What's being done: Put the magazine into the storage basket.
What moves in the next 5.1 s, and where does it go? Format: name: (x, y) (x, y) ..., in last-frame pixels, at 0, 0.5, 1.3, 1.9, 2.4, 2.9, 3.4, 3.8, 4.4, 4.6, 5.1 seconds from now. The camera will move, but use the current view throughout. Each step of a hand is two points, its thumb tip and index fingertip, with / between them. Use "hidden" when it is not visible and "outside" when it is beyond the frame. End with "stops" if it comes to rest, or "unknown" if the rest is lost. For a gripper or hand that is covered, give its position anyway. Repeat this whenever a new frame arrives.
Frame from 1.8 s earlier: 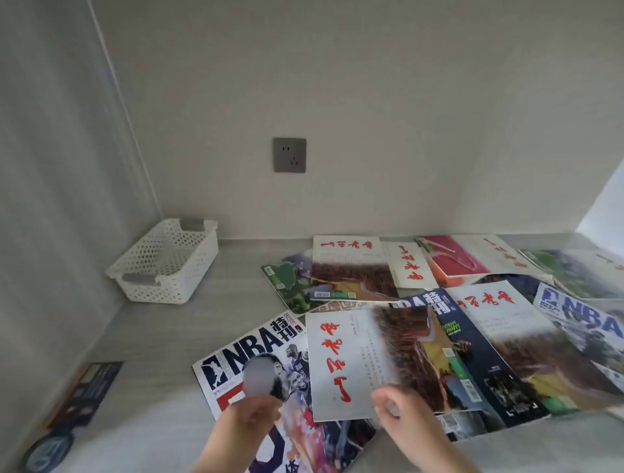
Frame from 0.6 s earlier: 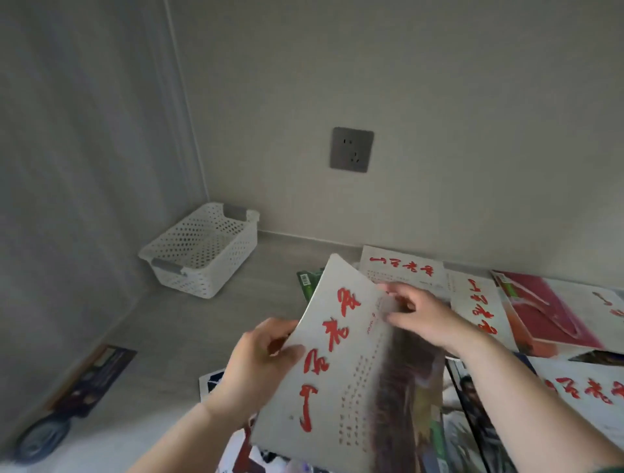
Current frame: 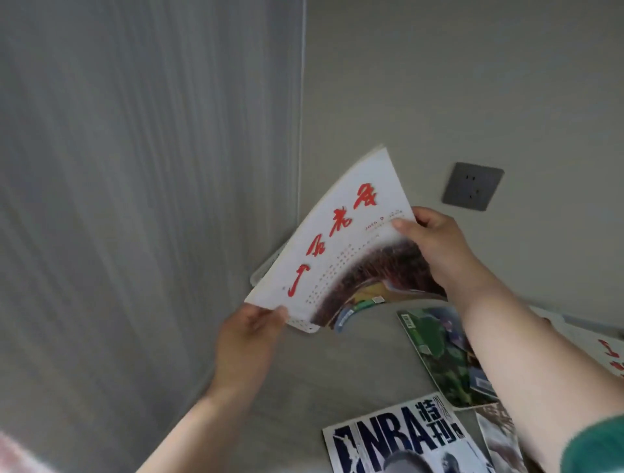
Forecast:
white magazine with red calligraphy and brown forest photo: (351, 249) (300, 182) (288, 221) (273, 217) (274, 224) stops
white NBA magazine with large 3: (409, 454) (409, 454) (409, 454) (409, 454) (409, 454) (409, 454) outside (445, 466) (356, 235) (327, 190) (306, 233)
left hand: (286, 306)/(292, 295) (252, 196)/(250, 173) (261, 226)/(266, 211) (278, 255)/(268, 224) (299, 333)/(300, 305) outside/(353, 420) outside/(384, 464) (357, 441)/(374, 404) (299, 241)/(296, 227) (281, 204)/(276, 193) (271, 254)/(269, 250)
right hand: (391, 220)/(387, 211) (337, 168)/(336, 161) (304, 216)/(318, 201) (269, 227)/(284, 206) (348, 290)/(353, 268) (442, 465)/(457, 413) (472, 458)/(474, 413) (445, 412)/(445, 403) (404, 225)/(413, 234) (373, 181)/(376, 193) (337, 223)/(337, 222)

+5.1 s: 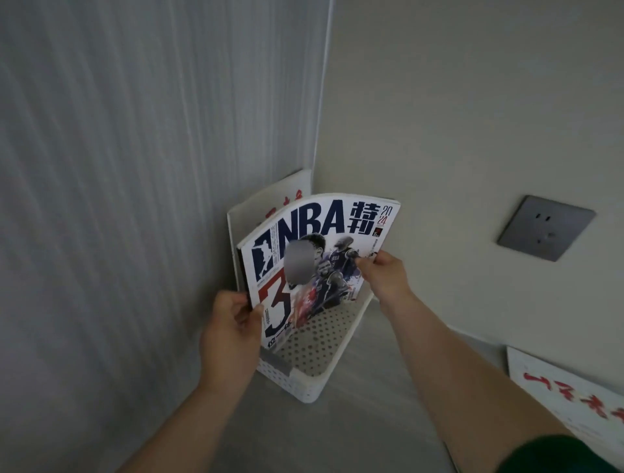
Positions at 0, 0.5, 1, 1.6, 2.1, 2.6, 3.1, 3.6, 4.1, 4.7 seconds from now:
white NBA magazine with large 3: (312, 271) (299, 271) (281, 256) (265, 257) stops
white magazine with red calligraphy and brown forest photo: (575, 405) (575, 405) (575, 405) (575, 405) (575, 405) (566, 448) (562, 447) (569, 444) (436, 343) (322, 220)
left hand: (260, 304)/(255, 306) (253, 291)/(248, 290) (267, 324)/(261, 281) (395, 423)/(403, 420) outside outside/(534, 463) outside/(544, 459) outside (369, 420)/(392, 431) (264, 315)/(268, 294)
right hand: (355, 261)/(355, 261) (315, 262)/(354, 231) (267, 286)/(273, 250) (495, 428)/(475, 407) outside outside outside outside (520, 410)/(509, 386) (390, 231)/(384, 217)

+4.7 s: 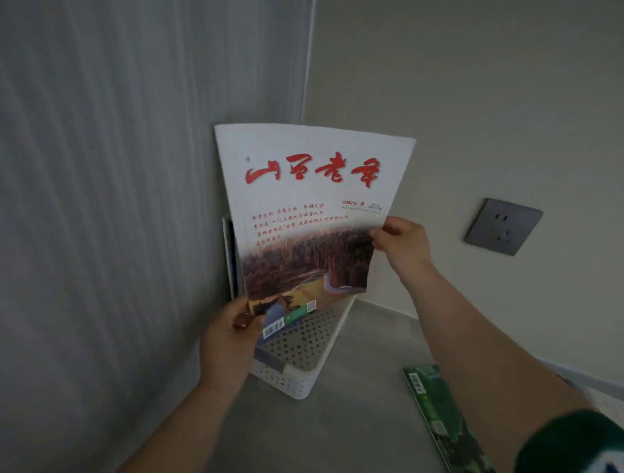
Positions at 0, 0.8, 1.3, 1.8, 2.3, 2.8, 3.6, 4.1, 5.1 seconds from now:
white magazine with red calligraphy and brown forest photo: (307, 224) (284, 266) (266, 260) (259, 263) stops
white magazine with red calligraphy and green lotus photo: (444, 419) (444, 419) (444, 419) (444, 419) (444, 419) (437, 420) (437, 392) (403, 326) (295, 266)
left hand: (257, 315)/(260, 295) (257, 310)/(255, 306) (239, 324)/(245, 300) (331, 390)/(341, 389) (426, 467)/(437, 451) (444, 400)/(425, 367) (439, 388)/(446, 384) (385, 377)/(396, 347) (249, 321)/(245, 317)
right hand: (372, 232)/(366, 220) (302, 266)/(333, 240) (253, 279)/(274, 245) (396, 353)/(397, 335) outside/(564, 465) outside/(561, 453) (558, 471)/(584, 443) (500, 371)/(490, 354) (344, 253)/(339, 244)

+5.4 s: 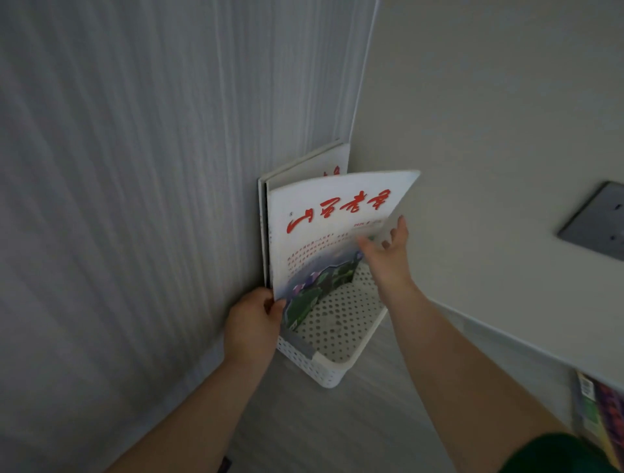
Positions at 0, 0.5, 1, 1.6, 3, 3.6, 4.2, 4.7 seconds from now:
white magazine with red calligraphy and green lotus photo: (327, 244) (310, 235) (313, 178) stops
black-bordered magazine with woman on cover: outside outside outside outside (566, 464) (368, 220) (335, 266) (312, 252)
left hand: (278, 296)/(270, 308) (281, 289)/(274, 310) (340, 335)/(340, 356) outside outside (312, 246)/(305, 242) (289, 285)/(282, 287) (278, 284)/(271, 290)
right hand: (354, 236)/(393, 214) (289, 256)/(314, 228) (370, 296)/(367, 281) outside outside (451, 213)/(445, 214) (345, 259)/(383, 232) (291, 267)/(316, 230)

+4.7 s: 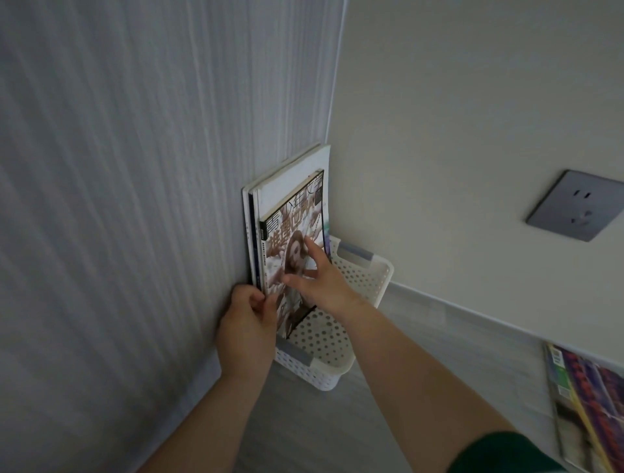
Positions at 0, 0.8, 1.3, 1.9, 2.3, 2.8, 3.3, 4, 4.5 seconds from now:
black-bordered magazine with woman on cover: (295, 254) (279, 250) (279, 250) (279, 250) (279, 250) (279, 250) (279, 250) (279, 250) hidden
dark blue NBA magazine: outside outside outside outside outside outside (387, 231) (318, 255) (305, 243)
left hand: (270, 293)/(263, 300) outside outside outside outside (558, 440)/(585, 420) (321, 266)/(315, 233) (280, 290)/(273, 279) (279, 294)/(268, 280)
right hand: (281, 275)/(301, 234) outside/(586, 456) outside outside outside outside (502, 190)/(494, 174) (361, 235)/(400, 209) (281, 261)/(298, 225)

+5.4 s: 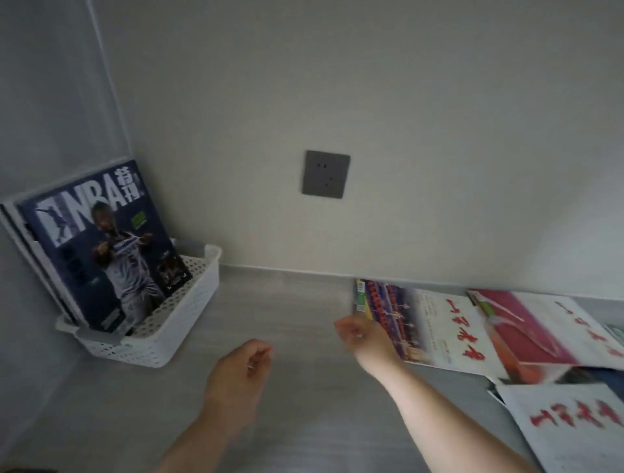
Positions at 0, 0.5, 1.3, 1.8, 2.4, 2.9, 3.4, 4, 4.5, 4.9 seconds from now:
white magazine with red calligraphy and purple night scene: (424, 327) (424, 327) (404, 333) (409, 333) (356, 250) (155, 207) (117, 232) (93, 239) (80, 238) (89, 248)
left hand: (270, 354)/(275, 360) (393, 374)/(401, 379) (404, 320)/(390, 284) (395, 287)/(389, 286) (299, 262)/(314, 255) (78, 257)/(70, 234) (73, 290)/(63, 283) (80, 291)/(51, 311) (91, 302)/(58, 318) (198, 345)/(184, 360)
right hand: (337, 326)/(331, 326) (481, 365)/(488, 349) (466, 378)/(474, 370) (466, 370)/(479, 347) (396, 286)/(396, 282) (229, 209)/(220, 205) (185, 225)/(177, 218) (111, 250)/(142, 222) (88, 257)/(115, 232) (228, 287)/(223, 283)

